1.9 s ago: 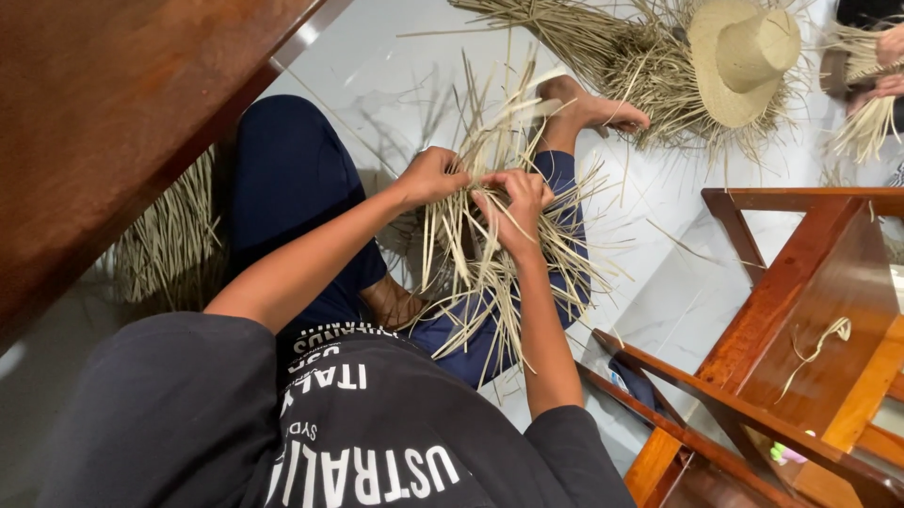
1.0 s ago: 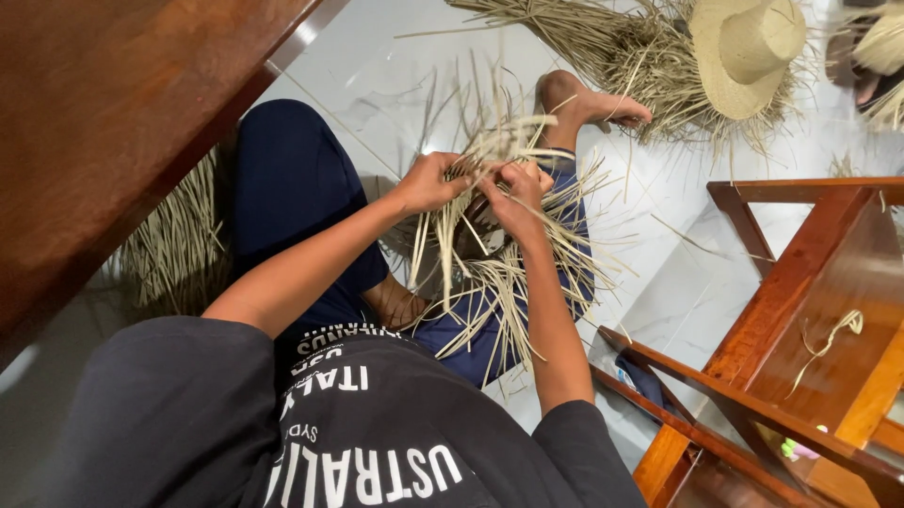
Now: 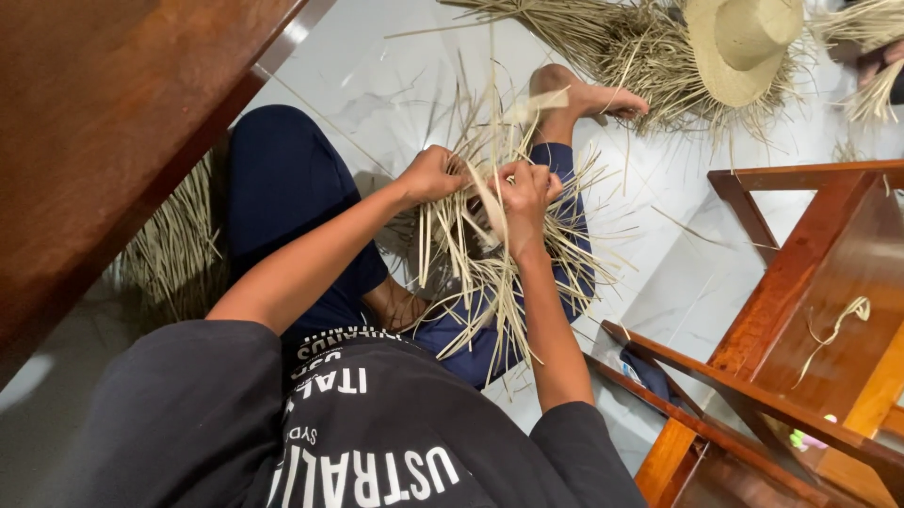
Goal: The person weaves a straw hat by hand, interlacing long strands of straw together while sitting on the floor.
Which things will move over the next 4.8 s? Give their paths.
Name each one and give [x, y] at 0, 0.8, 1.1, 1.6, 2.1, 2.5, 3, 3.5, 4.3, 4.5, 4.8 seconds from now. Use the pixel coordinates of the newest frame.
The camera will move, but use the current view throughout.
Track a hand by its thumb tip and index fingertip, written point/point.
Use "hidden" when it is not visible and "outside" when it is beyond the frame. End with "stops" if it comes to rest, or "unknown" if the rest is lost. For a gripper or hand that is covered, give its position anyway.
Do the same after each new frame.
partly woven straw hat: [483, 229] [482, 233] [481, 232] [498, 235] [499, 236] [505, 245] [509, 244] [499, 247] [504, 240] stops
left hand: [468, 182]/[463, 188] [479, 185]/[469, 189] [470, 192]/[466, 189] [496, 196]/[484, 197] [466, 159]/[445, 176] [504, 190]/[473, 203] [498, 208]/[488, 209] [514, 204]/[461, 173] [478, 180]/[462, 178] [457, 175]/[447, 172] [430, 168]/[428, 167]
right hand: [479, 183]/[489, 187] [483, 181]/[488, 180] [481, 178]/[491, 178] [475, 215]/[487, 217] [439, 298]/[419, 280] [496, 213]/[502, 207] [551, 88]/[545, 98] [497, 201]/[504, 208] [457, 188]/[455, 183] [405, 178]/[402, 168] [410, 181]/[398, 167]

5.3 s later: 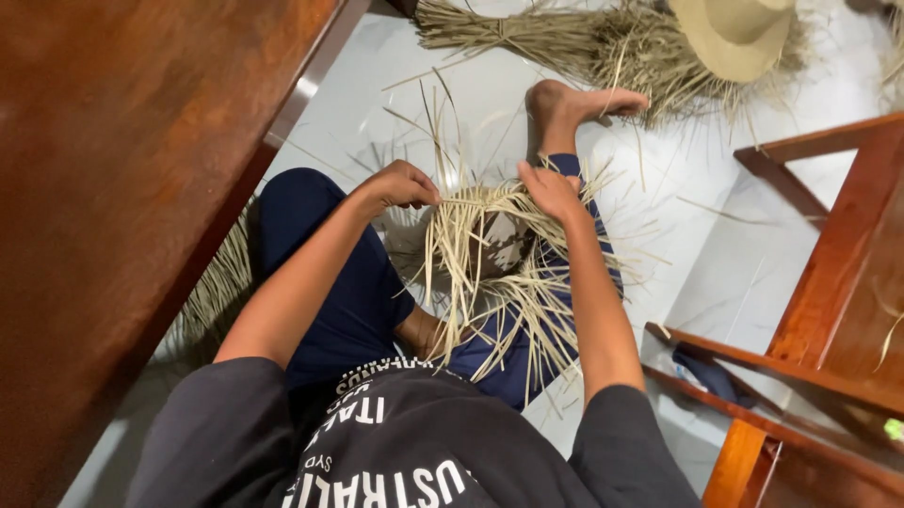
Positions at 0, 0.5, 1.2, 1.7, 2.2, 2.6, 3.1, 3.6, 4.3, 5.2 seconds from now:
left hand: [441, 202]/[437, 197] [443, 195]/[441, 193] [438, 194]/[434, 184] [440, 191]/[441, 189] [442, 191]/[442, 188] [443, 194]/[444, 191] [442, 191]/[441, 187] [443, 193]/[443, 191] [449, 188]/[446, 193] [458, 194]/[452, 202]
right hand: [516, 165]/[523, 179] [448, 209]/[452, 188] [440, 188]/[457, 179] [455, 197]/[466, 193] [448, 189]/[461, 182] [448, 187]/[457, 186] [442, 184]/[464, 186] [445, 185]/[476, 183] [455, 187]/[484, 189] [463, 200]/[470, 193]

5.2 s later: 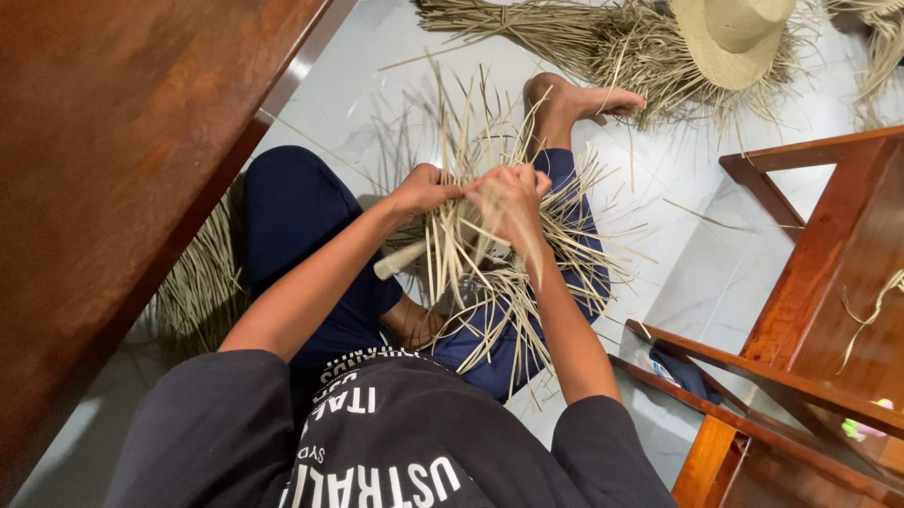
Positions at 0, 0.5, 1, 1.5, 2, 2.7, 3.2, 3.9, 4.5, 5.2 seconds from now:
left hand: [458, 191]/[451, 199] [460, 194]/[458, 195] [462, 188]/[462, 189] [469, 194]/[459, 201] [473, 193]/[464, 200] [474, 194]/[471, 198] [477, 194]/[456, 204] [483, 196]/[472, 194] [474, 194]/[468, 191] [489, 201]/[474, 202]
right hand: [465, 198]/[472, 191] [465, 177]/[484, 178] [467, 182]/[490, 193] [469, 189]/[479, 195] [471, 204]/[480, 199] [482, 193]/[489, 196] [481, 184]/[491, 183] [483, 182]/[492, 184] [489, 183]/[503, 191] [494, 198]/[498, 206]

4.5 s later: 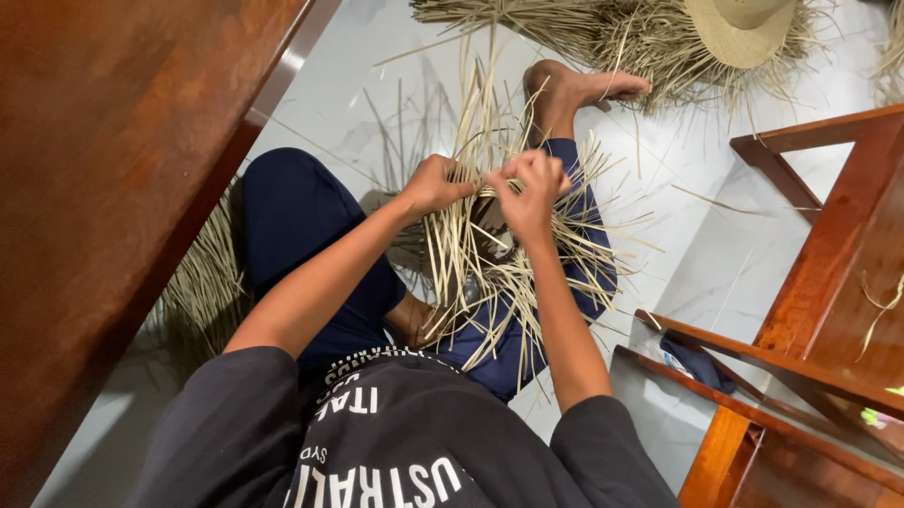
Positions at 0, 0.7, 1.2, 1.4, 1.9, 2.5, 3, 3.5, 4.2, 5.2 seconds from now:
partly woven straw hat: [489, 227] [490, 232] [497, 230] [497, 231] [491, 231] [512, 237] [508, 238] [499, 230] [497, 230] [491, 229]
left hand: [472, 186]/[467, 184] [488, 193]/[473, 195] [486, 200]/[467, 206] [492, 200]/[467, 201] [489, 193]/[477, 186] [515, 196]/[472, 177] [456, 200]/[445, 189] [450, 189]/[449, 184] [450, 183]/[446, 175] [448, 179]/[449, 179]
right hand: [487, 175]/[501, 182] [491, 191]/[496, 199] [584, 70]/[582, 58] [632, 40]/[640, 29] [481, 190]/[492, 187] [414, 193]/[414, 186] [437, 185]/[417, 169] [473, 203]/[461, 181] [451, 174]/[483, 180] [459, 196]/[467, 188]

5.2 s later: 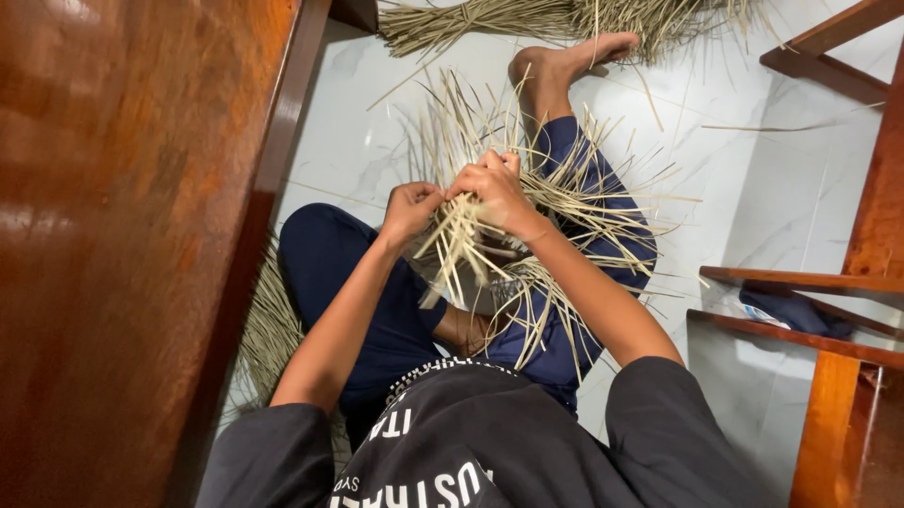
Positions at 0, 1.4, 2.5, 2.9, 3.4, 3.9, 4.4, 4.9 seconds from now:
left hand: [441, 193]/[443, 193] [456, 195]/[449, 196] [464, 193]/[461, 199] [462, 190]/[461, 188] [460, 194]/[460, 193] [465, 193]/[464, 190] [472, 189]/[468, 185] [476, 189]/[473, 187]
right hand: [450, 206]/[456, 197] [454, 189]/[469, 184] [463, 194]/[476, 186] [464, 183]/[480, 175] [469, 187]/[478, 185] [473, 198]/[484, 190] [471, 188]/[486, 181] [477, 183]/[488, 178]

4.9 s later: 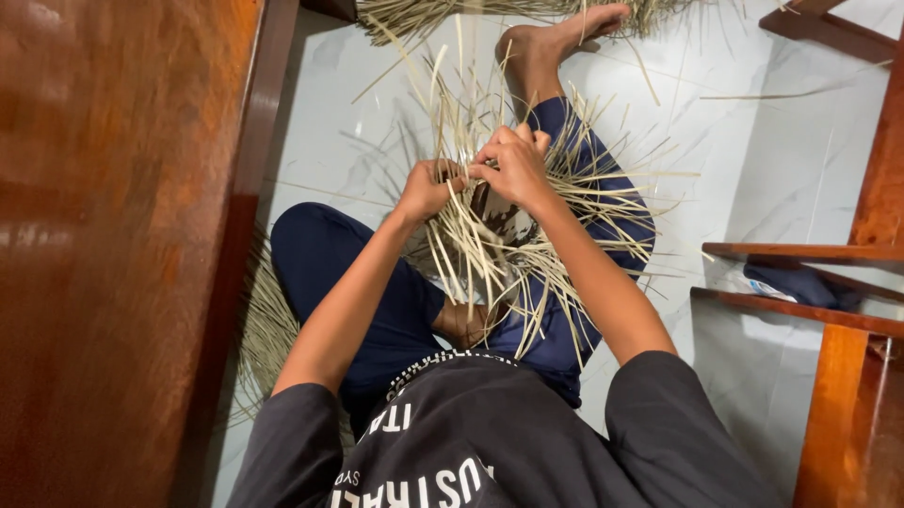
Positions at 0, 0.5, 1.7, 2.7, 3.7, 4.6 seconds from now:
left hand: [468, 179]/[465, 176] [472, 181]/[466, 181] [478, 190]/[468, 192] [481, 177]/[467, 176] [457, 216]/[437, 214] [449, 196]/[436, 194]
right hand: [469, 172]/[480, 166] [469, 167]/[480, 163] [475, 136]/[481, 137] [477, 185]/[483, 180] [500, 225]/[516, 159] [510, 205]/[520, 124]

